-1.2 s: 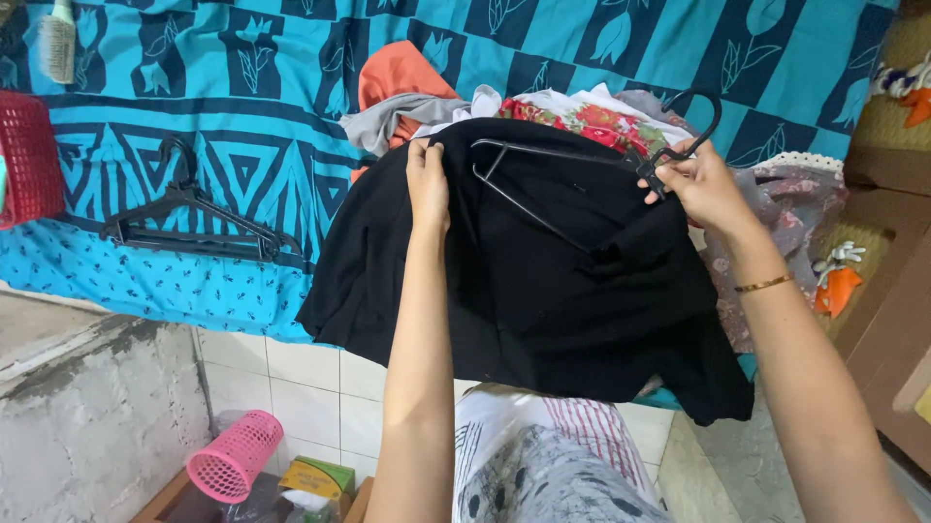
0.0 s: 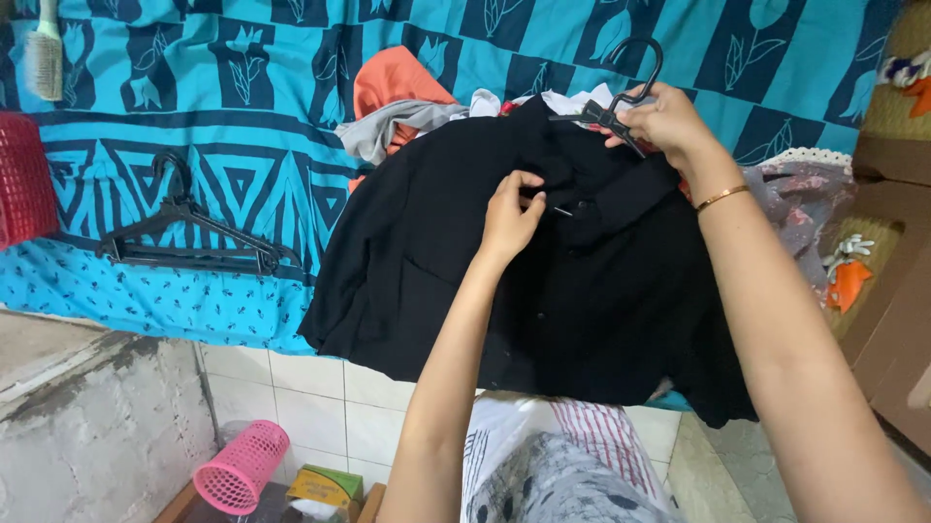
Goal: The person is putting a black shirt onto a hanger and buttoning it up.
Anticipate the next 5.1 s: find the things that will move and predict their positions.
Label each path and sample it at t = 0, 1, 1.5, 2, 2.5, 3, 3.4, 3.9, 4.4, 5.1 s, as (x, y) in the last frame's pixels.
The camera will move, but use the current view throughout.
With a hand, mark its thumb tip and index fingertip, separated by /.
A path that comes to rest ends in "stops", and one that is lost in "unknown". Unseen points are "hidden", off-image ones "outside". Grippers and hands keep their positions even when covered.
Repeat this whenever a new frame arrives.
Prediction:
black button-up shirt: (531, 269) (553, 239) (553, 254) (551, 265) (552, 264) (551, 260) (553, 268) (551, 261) stops
black plastic hanger: (599, 121) (608, 92) hidden hidden hidden hidden hidden hidden hidden hidden
left hand: (543, 194)/(538, 182) (515, 263)/(512, 246) (522, 280)/(522, 275) (525, 287)/(526, 278) (530, 290)/(525, 282) (527, 284)/(525, 282) (529, 246)/(522, 242) (544, 218)/(534, 206) (552, 218)/(549, 209) (544, 222)/(550, 211)
right hand: (619, 112)/(622, 99) (556, 272)/(560, 260) (543, 285)/(548, 285) (540, 287)/(543, 283) (541, 285)/(542, 277) (536, 279)/(543, 275) (560, 268)/(567, 261) (562, 226)/(570, 225) (567, 215)/(570, 213) (564, 215)/(563, 210)

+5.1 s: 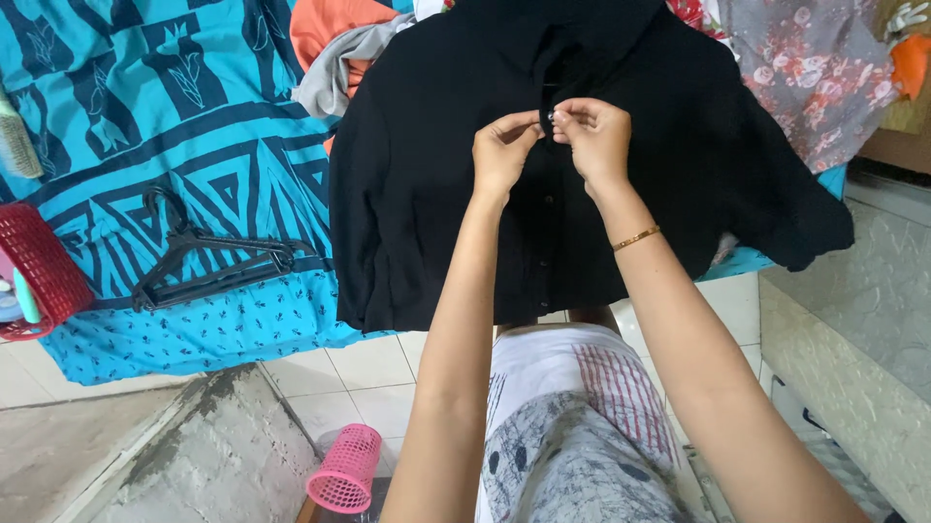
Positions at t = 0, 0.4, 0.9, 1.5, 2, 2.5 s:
black button-up shirt: (557, 164) (556, 165) (556, 165) (563, 167) (578, 167) (584, 168)
left hand: (538, 125)/(542, 111) (543, 120)/(539, 111) (545, 119)/(540, 115) (536, 119)/(538, 106) (572, 173)/(576, 126) (575, 174)/(578, 128)
right hand: (557, 111)/(555, 107) (554, 114)/(552, 109) (551, 111)/(556, 109) (575, 114)/(587, 101) outside outside

